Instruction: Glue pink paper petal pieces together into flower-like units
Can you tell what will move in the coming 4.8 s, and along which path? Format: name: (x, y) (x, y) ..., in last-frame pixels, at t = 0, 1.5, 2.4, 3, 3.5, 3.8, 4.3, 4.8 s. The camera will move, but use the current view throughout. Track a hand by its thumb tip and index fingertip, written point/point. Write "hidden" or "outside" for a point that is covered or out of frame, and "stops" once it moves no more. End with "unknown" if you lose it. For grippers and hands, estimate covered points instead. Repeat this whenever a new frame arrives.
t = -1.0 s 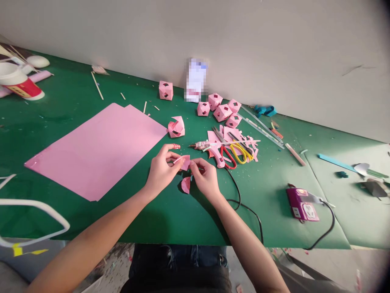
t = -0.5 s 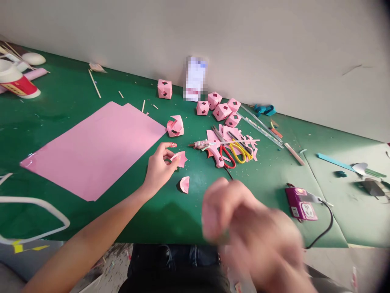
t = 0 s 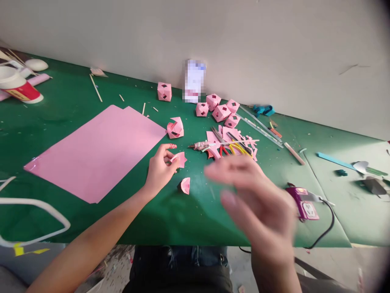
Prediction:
folded pink paper petal: (179, 160) (174, 155) (174, 155) (172, 155) (172, 154) (174, 154) (176, 156) (176, 156)
left hand: (178, 159)/(175, 149) (173, 155)/(170, 146) (174, 155)/(171, 147) (172, 155)/(170, 146) (171, 154)/(169, 145) (173, 155)/(170, 145) stops
right hand: (224, 188)/(214, 174) (206, 158)/(214, 155) stops

